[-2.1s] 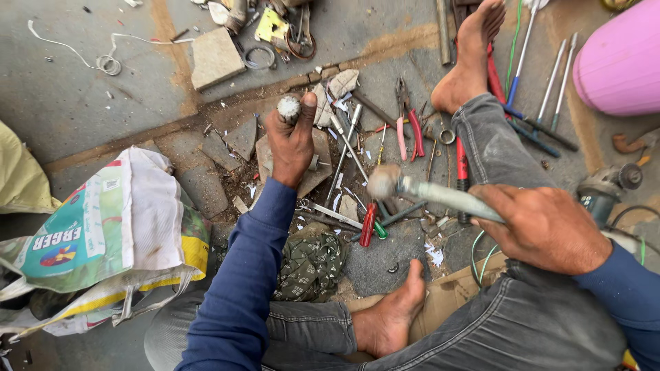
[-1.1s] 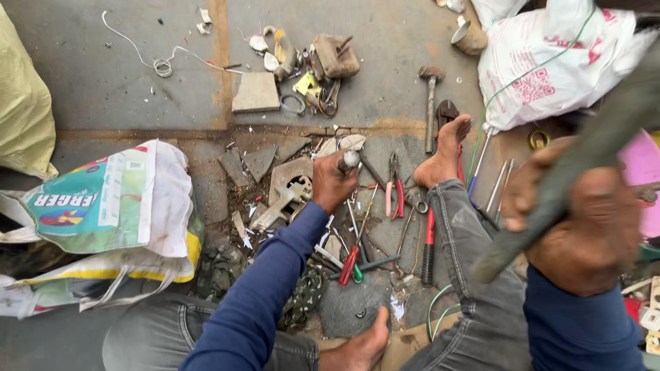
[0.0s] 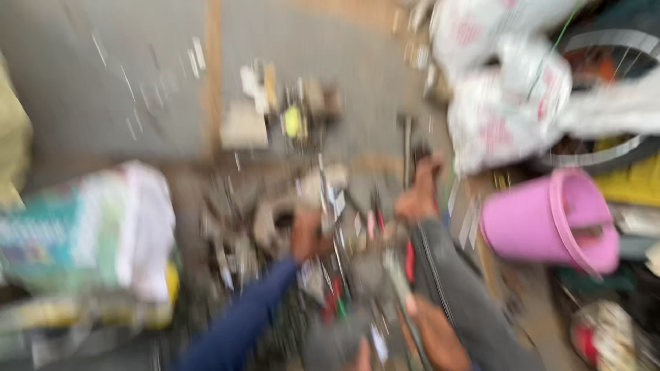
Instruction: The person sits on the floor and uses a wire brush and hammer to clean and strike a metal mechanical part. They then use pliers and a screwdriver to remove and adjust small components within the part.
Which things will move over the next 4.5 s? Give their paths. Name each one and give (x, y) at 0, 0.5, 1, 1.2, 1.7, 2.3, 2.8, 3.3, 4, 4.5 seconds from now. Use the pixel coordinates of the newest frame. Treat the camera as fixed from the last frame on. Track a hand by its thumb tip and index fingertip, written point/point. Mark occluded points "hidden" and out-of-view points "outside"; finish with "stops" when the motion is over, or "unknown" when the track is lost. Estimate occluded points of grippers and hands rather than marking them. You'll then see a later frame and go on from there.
small sledge hammer with grey metal handle: (400, 283) (355, 355) (336, 349) (328, 345) (324, 343) (326, 342) (329, 339) (326, 341) (320, 342) (317, 343)
steel chisel with mushroomed head: (325, 225) (207, 234) (165, 292) (165, 292) (165, 292) (165, 292) (165, 292) (165, 292) (216, 225) (210, 266)
metal mechanical part with threaded stem: (280, 246) (280, 246) (244, 268) (243, 268) (260, 260) (263, 242) (274, 249) (281, 250) (287, 252) (287, 252)
left hand: (340, 225)/(333, 201) (234, 231)/(219, 240) (228, 270)/(246, 241) (228, 271)/(233, 247) (246, 258)/(243, 243) (253, 248)/(238, 235) (262, 258)/(247, 240) (273, 255)/(244, 237) (253, 218)/(237, 226) (279, 254)/(267, 262)
right hand: (400, 282)/(395, 299) (341, 349)/(350, 358) (321, 360)/(325, 363) (315, 368)/(320, 361) (310, 370)/(317, 366) (310, 361)/(314, 358) (312, 357)/(315, 356) (309, 361)/(313, 360) outside/(311, 370) outside/(314, 370)

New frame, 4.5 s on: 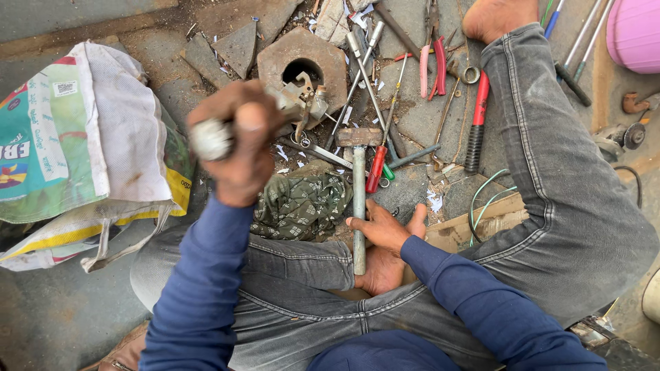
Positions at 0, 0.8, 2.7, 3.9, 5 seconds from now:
small sledge hammer with grey metal handle: (359, 194) (359, 194) (363, 195) (558, 60) (439, 117)
steel chisel with mushroomed head: (219, 136) (264, 88) hidden (337, 51) (351, 38)
left hand: (260, 118)/(256, 130) (302, 53)/(298, 83) outside/(317, 24) (366, 37)/(350, 55) (373, 43)/(366, 48)
right hand: (349, 221)/(358, 216) (348, 224)/(357, 216) (348, 211)/(353, 211) (520, 161)/(500, 133) (446, 146)/(434, 151)

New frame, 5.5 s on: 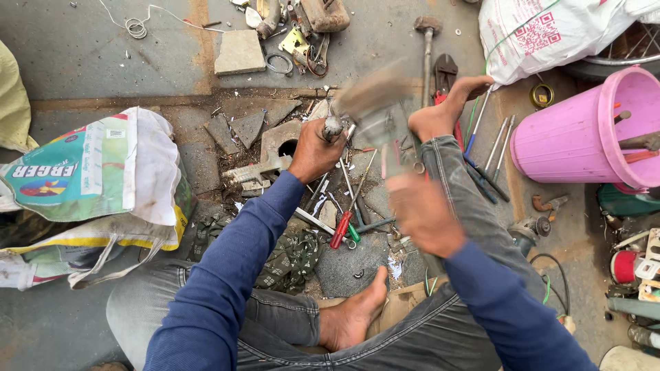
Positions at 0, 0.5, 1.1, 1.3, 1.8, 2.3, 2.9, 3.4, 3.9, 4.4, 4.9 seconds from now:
small sledge hammer with grey metal handle: (397, 155) (360, 257) (327, 263) (325, 258) (324, 262) (326, 260) stops
steel chisel with mushroomed head: (329, 133) (220, 166) (298, 214) (295, 216) (281, 245) stops
metal mechanical part with threaded stem: (266, 171) (266, 171) (266, 171) (266, 171) (266, 171) (233, 158) (234, 142) (259, 174) (260, 176) (257, 170) (261, 164)
left hand: (344, 136)/(335, 140) (258, 170)/(247, 174) (310, 220)/(300, 209) (304, 227)/(296, 213) (268, 204)/(269, 183) (240, 185)/(226, 139) (239, 160)/(227, 118) (252, 183)/(252, 138) (258, 188)/(254, 142) (263, 186)/(255, 133) (234, 155)/(271, 153)
right hand: (398, 179)/(393, 186) (349, 254)/(350, 259) (312, 263)/(315, 266) (312, 272)/(319, 269) (314, 278)/(323, 267) (314, 280)/(329, 274) (315, 278)/(330, 270) (316, 277)/(330, 267) stops

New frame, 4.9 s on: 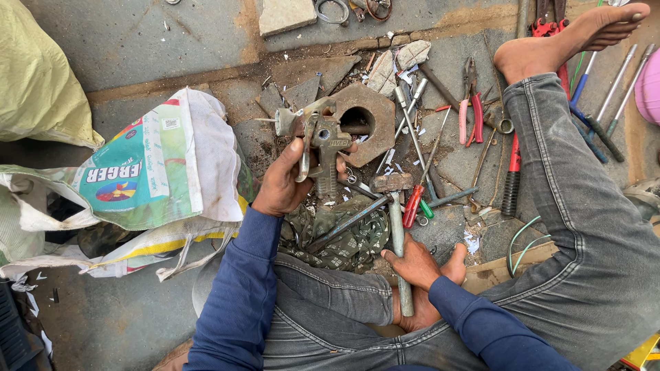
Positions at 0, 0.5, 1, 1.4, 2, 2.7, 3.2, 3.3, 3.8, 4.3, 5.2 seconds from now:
steel chisel with mushroomed head: (346, 225) (346, 225) (346, 225) (346, 225) (346, 225) (346, 225) (346, 225) (346, 225) (346, 225) (346, 225) (360, 214)
metal mechanical part with threaded stem: (321, 139) (321, 131) (297, 121) (322, 116) (312, 94) (327, 97) (353, 109) (352, 113) (364, 116) (361, 129) (352, 144)
left hand: (297, 141)/(336, 132) (325, 155)/(329, 127) (311, 144)/(298, 127) (313, 137)/(310, 118) (311, 120)/(283, 91) (314, 115)/(301, 81) (331, 125)/(334, 102) (332, 131)/(331, 109) (355, 137)/(351, 118) (352, 153)/(347, 146) (366, 213)/(355, 207)

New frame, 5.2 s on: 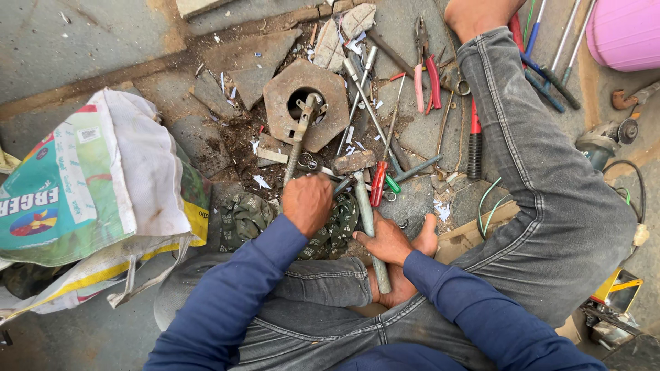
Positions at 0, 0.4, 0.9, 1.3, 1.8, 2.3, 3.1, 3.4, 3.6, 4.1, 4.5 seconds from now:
small sledge hammer with grey metal handle: (367, 212) (368, 213) (368, 213) (368, 213) (367, 213) (368, 213) (370, 213) (371, 211) (371, 212) (427, 171) (654, 154)
steel chisel with mushroomed head: (325, 199) (334, 192) (223, 98) (235, 112) (266, 123) (262, 126) (261, 105) (265, 106) (275, 107) (305, 100) (316, 100)
left hand: (331, 196)/(320, 192) (335, 199)/(331, 188) (231, 104)/(218, 89) (254, 114)/(232, 113) (272, 132)/(258, 122) (263, 136)/(253, 121) (287, 107)/(276, 95) (292, 108)/(278, 95) (298, 115)/(284, 97) (311, 113)/(301, 89) (319, 112)/(310, 85)
right hand: (356, 235)/(368, 216) (356, 234)/(368, 217) (356, 234)/(367, 215) (357, 235)/(368, 217) (356, 235)/(366, 215) (357, 235)/(367, 217) (357, 232)/(367, 215) (359, 231)/(367, 214) (357, 226)/(361, 221) (400, 217)/(410, 198) (551, 216)/(502, 173)

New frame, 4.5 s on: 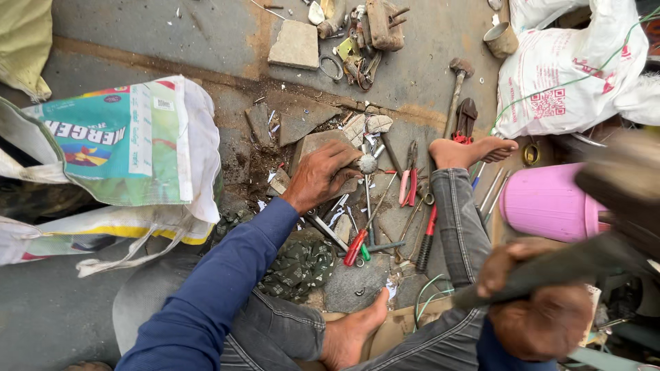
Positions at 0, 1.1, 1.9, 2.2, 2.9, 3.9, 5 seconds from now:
small sledge hammer with grey metal handle: (588, 258) (439, 224) outside (416, 217) (481, 229) (378, 285) (331, 297)
steel chisel with mushroomed head: (359, 165) (357, 158) (364, 162) (360, 154) (363, 167) (340, 120) (309, 124)
metal mechanical part with threaded stem: (283, 184) (283, 184) (283, 184) (283, 184) (283, 184) (283, 184) (321, 145)
left hand: (356, 174)/(360, 153) (355, 170)/(359, 150) (367, 177)/(365, 159) (368, 172)/(366, 154) (364, 178)/(368, 161) (336, 130)/(333, 118) (319, 157)/(320, 164)
right hand: (534, 282)/(501, 253) (452, 261)/(453, 245) (657, 322)/(626, 306) (429, 242)/(422, 255) (491, 262)/(466, 258) (375, 285)/(371, 299) (312, 302)/(322, 304)

